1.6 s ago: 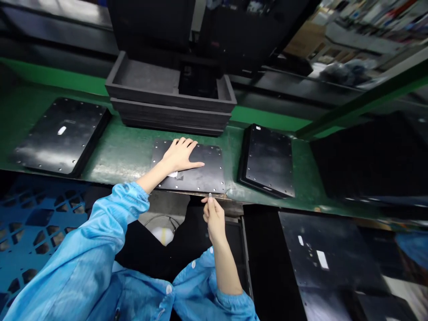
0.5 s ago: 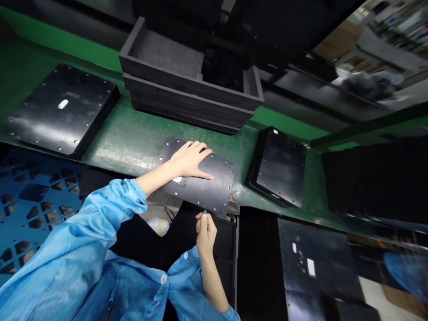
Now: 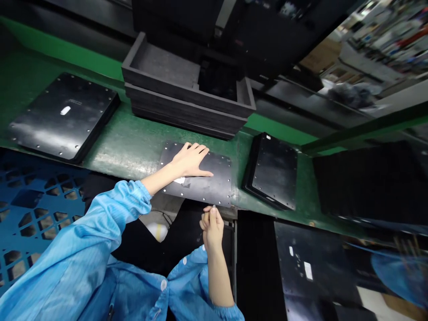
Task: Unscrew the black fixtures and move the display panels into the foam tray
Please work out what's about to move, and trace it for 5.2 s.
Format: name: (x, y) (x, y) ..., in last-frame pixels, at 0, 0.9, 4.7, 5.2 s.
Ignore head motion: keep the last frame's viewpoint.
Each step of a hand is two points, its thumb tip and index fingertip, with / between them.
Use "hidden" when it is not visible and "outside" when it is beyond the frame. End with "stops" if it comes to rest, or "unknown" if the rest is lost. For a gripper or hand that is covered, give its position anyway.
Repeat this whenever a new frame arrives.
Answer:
black fixture with two white labels: (195, 175) (195, 174) (204, 172) (190, 206)
small metal hand tool: (214, 209) hidden (203, 199) (214, 222)
left hand: (212, 174)/(208, 152) (196, 193)/(207, 189) (181, 168)/(174, 140) (161, 207)/(152, 196)
right hand: (213, 207)/(204, 211) (215, 207)/(211, 209) (192, 189)/(184, 194) (200, 213)/(195, 208)

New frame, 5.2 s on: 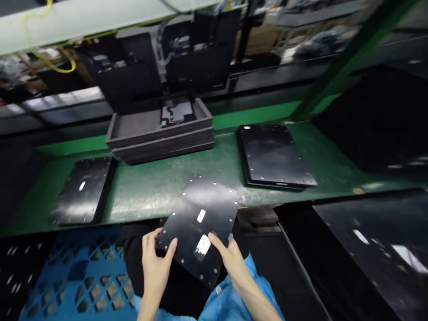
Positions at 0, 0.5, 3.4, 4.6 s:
black fixture with two white labels: (199, 228) (188, 200) (91, 191) (91, 191)
black fixture with one white label: (83, 189) (83, 189) (190, 195) (186, 194)
left hand: (172, 239)/(162, 230) (148, 185)/(144, 175) (188, 173)/(181, 172) (189, 171)/(182, 171)

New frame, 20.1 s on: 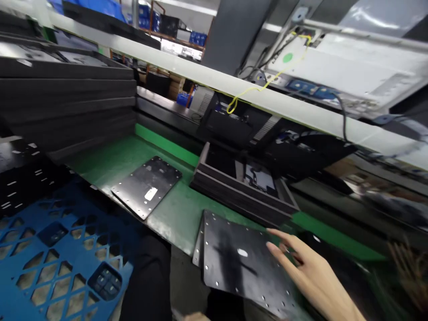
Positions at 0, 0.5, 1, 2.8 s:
black fixture with one white label: (246, 261) (234, 254) (237, 258) (369, 309)
small metal hand tool: hidden (292, 299) outside outside
right hand: (269, 245)/(268, 232) (284, 292)/(275, 284) (292, 318)/(275, 298) outside

